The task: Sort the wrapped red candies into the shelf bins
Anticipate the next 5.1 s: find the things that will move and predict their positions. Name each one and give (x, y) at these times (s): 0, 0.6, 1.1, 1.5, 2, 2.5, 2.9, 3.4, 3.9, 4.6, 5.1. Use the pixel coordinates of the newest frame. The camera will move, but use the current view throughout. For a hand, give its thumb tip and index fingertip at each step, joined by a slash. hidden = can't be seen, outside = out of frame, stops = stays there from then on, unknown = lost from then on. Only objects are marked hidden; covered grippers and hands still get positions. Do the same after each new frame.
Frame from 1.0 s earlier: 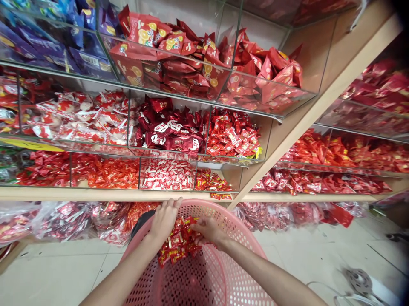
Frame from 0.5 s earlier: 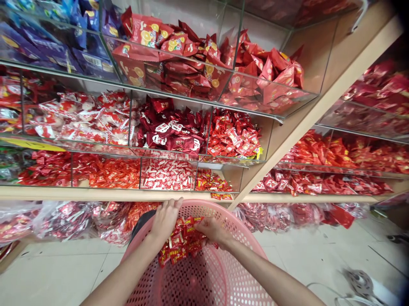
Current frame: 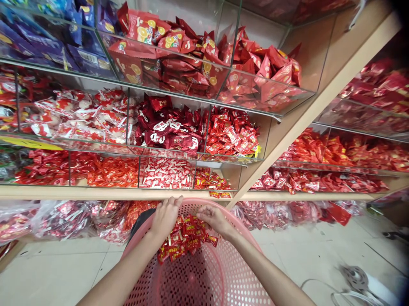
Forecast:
small red and yellow wrapped candy: hidden hidden hidden hidden (210, 178) (199, 198) (188, 219) (190, 209) (191, 211) (191, 218) (194, 216)
left hand: (175, 208)/(181, 197) (177, 208)/(182, 197) (171, 208)/(180, 197) (171, 208)/(180, 197) (170, 209)/(180, 197) (170, 209)/(179, 197) (173, 209)/(181, 197) (189, 205)/(190, 200) (188, 211)/(191, 213) (180, 228)/(186, 227) (180, 229)/(185, 228)
right hand: (197, 215)/(199, 216) (189, 222)/(186, 216) (201, 198)/(199, 195) (202, 187)/(207, 183) (207, 175)/(208, 177) (198, 193)/(198, 197) (190, 216)/(192, 219) (195, 209)/(195, 212) (199, 208)/(197, 210) (194, 219)/(198, 218) (194, 222)/(194, 214)

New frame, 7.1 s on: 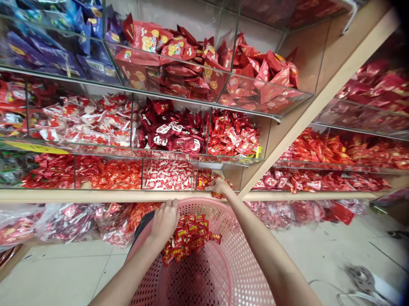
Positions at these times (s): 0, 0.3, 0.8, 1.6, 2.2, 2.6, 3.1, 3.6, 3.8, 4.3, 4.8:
pink perforated plastic basket: (200, 258) (200, 259) (199, 261) (200, 263) (201, 264) (203, 263) (202, 263) stops
small red and yellow wrapped candy: hidden (211, 182) (213, 185) (195, 225) (195, 223) hidden hidden hidden hidden hidden hidden
small red and yellow wrapped candy: hidden hidden hidden hidden hidden hidden (205, 181) (204, 218) (206, 235) (214, 242) hidden

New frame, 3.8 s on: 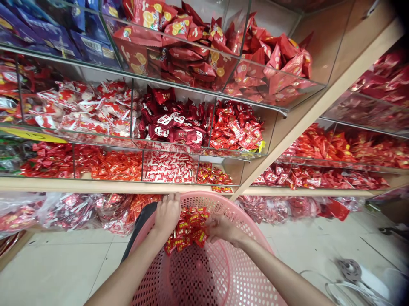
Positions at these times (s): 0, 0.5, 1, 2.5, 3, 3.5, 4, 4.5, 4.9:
pink perforated plastic basket: (201, 254) (201, 255) (201, 255) (184, 249) (187, 247) (191, 245) (186, 243) (184, 250) (192, 251)
small red and yellow wrapped candy: (204, 226) (212, 233) hidden hidden hidden hidden hidden hidden hidden
small red and yellow wrapped candy: hidden hidden hidden hidden (223, 175) (215, 197) (204, 214) (198, 219) (205, 228)
left hand: (179, 203)/(177, 195) (180, 203)/(178, 195) (181, 203)/(179, 194) (172, 194)/(176, 190) (172, 195)/(174, 188) (175, 195)/(175, 190) (167, 192)/(167, 187) (165, 196)/(166, 190) (177, 196)/(178, 190)
right hand: (205, 232)/(208, 227) (217, 235)/(217, 227) unknown

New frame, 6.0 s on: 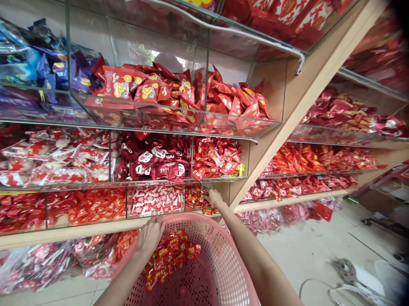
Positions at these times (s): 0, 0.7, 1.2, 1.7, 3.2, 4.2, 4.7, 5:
pink perforated plastic basket: (183, 266) (184, 271) (185, 276) (184, 279) (184, 273) (185, 280) stops
small red and yellow wrapped candy: hidden (205, 192) (198, 206) hidden hidden hidden hidden hidden
small red and yellow wrapped candy: hidden hidden hidden hidden (202, 193) (199, 237) stops
left hand: (163, 222)/(161, 217) (166, 221)/(161, 225) (165, 221)/(162, 221) (165, 222)/(162, 219) stops

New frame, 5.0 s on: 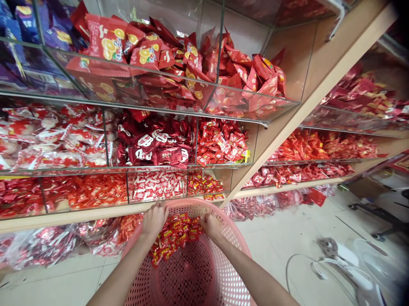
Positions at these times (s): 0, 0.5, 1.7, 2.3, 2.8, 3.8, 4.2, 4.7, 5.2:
pink perforated plastic basket: (188, 258) (189, 256) (189, 256) (188, 258) (188, 257) (184, 246) (185, 244) (192, 254) (193, 262)
small red and yellow wrapped candy: hidden (200, 186) (198, 206) (200, 218) (197, 225) hidden hidden hidden hidden
small red and yellow wrapped candy: hidden hidden hidden hidden hidden hidden (200, 184) (196, 199) (196, 221)
right hand: (201, 220)/(203, 225) (202, 188)/(199, 187) (194, 207)/(198, 209) (200, 220)/(203, 220) (195, 224)/(201, 223) (194, 191)/(197, 190) (196, 190)/(198, 189) (200, 205)/(200, 203) (198, 221)/(197, 219)

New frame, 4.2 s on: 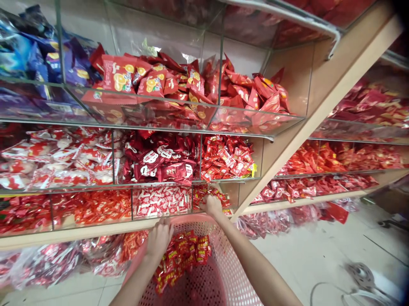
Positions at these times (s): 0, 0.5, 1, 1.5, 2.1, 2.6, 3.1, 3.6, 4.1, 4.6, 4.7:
pink perforated plastic basket: (191, 266) (199, 278) (199, 289) (199, 277) (199, 281) (201, 281) (201, 277) (196, 263) (198, 273) (201, 282) (201, 282)
small red and yellow wrapped candy: (206, 197) (202, 214) (202, 238) hidden hidden hidden hidden hidden hidden hidden hidden
small red and yellow wrapped candy: hidden hidden hidden hidden (204, 199) (202, 233) (200, 233) hidden hidden hidden hidden
small red and yellow wrapped candy: hidden hidden hidden hidden hidden hidden hidden hidden (204, 194) (201, 233) (199, 232)
right hand: (202, 204)/(204, 202) (206, 221)/(207, 219) (205, 238)/(203, 236) (202, 195)/(204, 198) (203, 200)/(207, 202) (208, 237)/(205, 234) (202, 225)/(203, 224) (203, 193)/(201, 187) (202, 192)/(202, 186) (202, 234)/(199, 230) (200, 234)/(197, 232)

